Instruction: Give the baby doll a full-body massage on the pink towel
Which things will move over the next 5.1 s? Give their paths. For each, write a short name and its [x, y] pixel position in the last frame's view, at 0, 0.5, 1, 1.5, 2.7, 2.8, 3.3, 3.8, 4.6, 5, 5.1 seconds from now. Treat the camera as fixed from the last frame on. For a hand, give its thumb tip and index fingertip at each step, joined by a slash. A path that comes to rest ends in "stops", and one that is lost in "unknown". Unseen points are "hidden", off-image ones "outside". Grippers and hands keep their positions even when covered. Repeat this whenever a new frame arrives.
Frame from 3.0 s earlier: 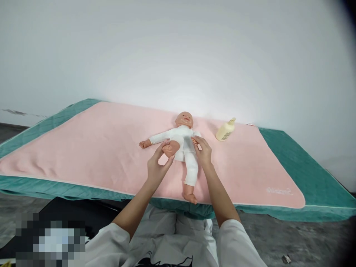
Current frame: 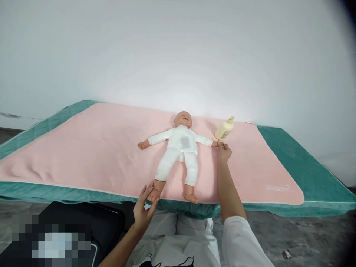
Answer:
left hand: [155, 198]/[151, 189] [162, 177]/[155, 166] [166, 163]/[161, 153] [168, 163]/[164, 154] [158, 190]/[156, 180] [158, 193]/[157, 183] [157, 198]/[155, 189] [155, 200]/[153, 190] [162, 179]/[159, 169] [169, 165]/[167, 155] [172, 164]/[170, 154]
right hand: [219, 142]/[220, 142] [215, 137]/[219, 133] [196, 146]/[194, 139] [193, 149]/[192, 143] [219, 141]/[219, 142] [219, 141]/[220, 141] [219, 142]/[223, 141] [220, 141]/[222, 141] [198, 147]/[196, 142] [194, 149]/[192, 143] [193, 149]/[191, 144]

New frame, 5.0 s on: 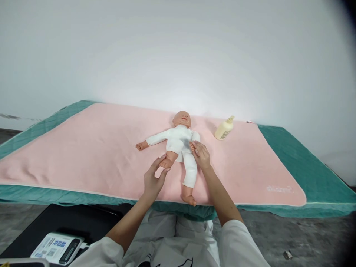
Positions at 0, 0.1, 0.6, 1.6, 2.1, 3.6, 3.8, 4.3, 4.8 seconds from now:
left hand: [167, 167]/[164, 157] [170, 165]/[167, 155] [171, 165]/[168, 155] [154, 192]/[151, 182] [149, 200]/[147, 191] [165, 174]/[163, 165] [167, 171]/[164, 161] [167, 170]/[164, 160] [157, 179]/[153, 167]
right hand: [193, 150]/[191, 144] [192, 150]/[190, 145] [191, 152]/[188, 146] [210, 143]/[214, 137] unknown

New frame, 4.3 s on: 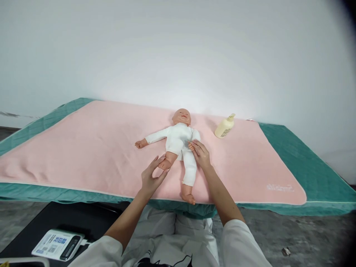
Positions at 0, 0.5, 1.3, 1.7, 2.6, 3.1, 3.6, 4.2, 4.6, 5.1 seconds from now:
left hand: [166, 169]/[163, 158] [156, 178]/[152, 166] [147, 197]/[146, 187] [147, 200]/[145, 189] [154, 190]/[149, 179] [165, 173]/[161, 161] [170, 166]/[168, 156] [170, 166]/[169, 155] [165, 172]/[162, 162] [150, 194]/[149, 184]
right hand: [193, 149]/[191, 143] [210, 141]/[213, 136] [219, 140]/[222, 139] [218, 141]/[220, 140] [209, 144]/[214, 137] [193, 150]/[191, 145] [193, 151]/[188, 147] [193, 151]/[189, 146] [199, 147]/[198, 141] [217, 140]/[220, 138]

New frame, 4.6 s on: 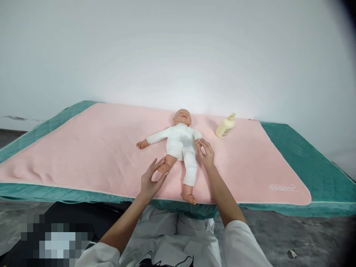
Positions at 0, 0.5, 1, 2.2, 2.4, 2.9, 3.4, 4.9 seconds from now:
left hand: [165, 172]/[162, 162] [151, 194]/[150, 184] [148, 199]/[146, 188] [157, 178]/[153, 167] [163, 173]/[159, 162] [168, 167]/[165, 157] [159, 182]/[158, 172] [145, 157]/[145, 153]
right hand: [199, 147]/[198, 141] [217, 140]/[220, 138] unknown

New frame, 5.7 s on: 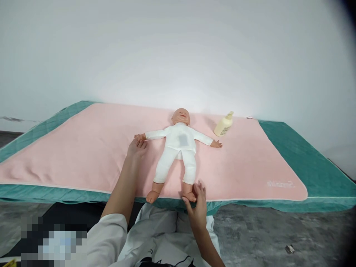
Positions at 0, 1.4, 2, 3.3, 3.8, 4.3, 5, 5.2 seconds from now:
left hand: [139, 138]/[139, 137] [172, 129]/[169, 122] [179, 143]/[181, 141] unknown
right hand: [185, 197]/[195, 184] [203, 161]/[211, 151] [198, 147]/[206, 137] [209, 183]/[220, 174] [203, 191]/[209, 180] [213, 167]/[230, 160] [201, 150]/[213, 140] [199, 150]/[212, 140]

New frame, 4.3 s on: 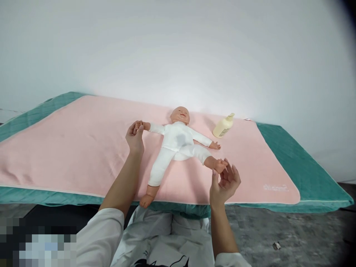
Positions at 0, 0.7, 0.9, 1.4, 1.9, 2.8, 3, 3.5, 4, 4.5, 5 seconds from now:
left hand: [143, 125]/[140, 122] [172, 144]/[173, 139] [173, 146]/[175, 141] [172, 145]/[176, 143] [159, 133]/[155, 127] [135, 128]/[136, 129] [135, 127]/[134, 127] [163, 136]/[160, 132] [170, 146]/[173, 145] [170, 146]/[174, 145] [164, 139]/[162, 136]
right hand: [214, 172]/[232, 166] [201, 153]/[215, 144] [200, 153]/[213, 143] [200, 155]/[211, 146] [206, 171]/[217, 163] [198, 195]/[205, 186] [199, 196]/[206, 188] [203, 183]/[213, 176] [197, 159]/[205, 150] [192, 153]/[199, 145] [201, 181]/[210, 175]

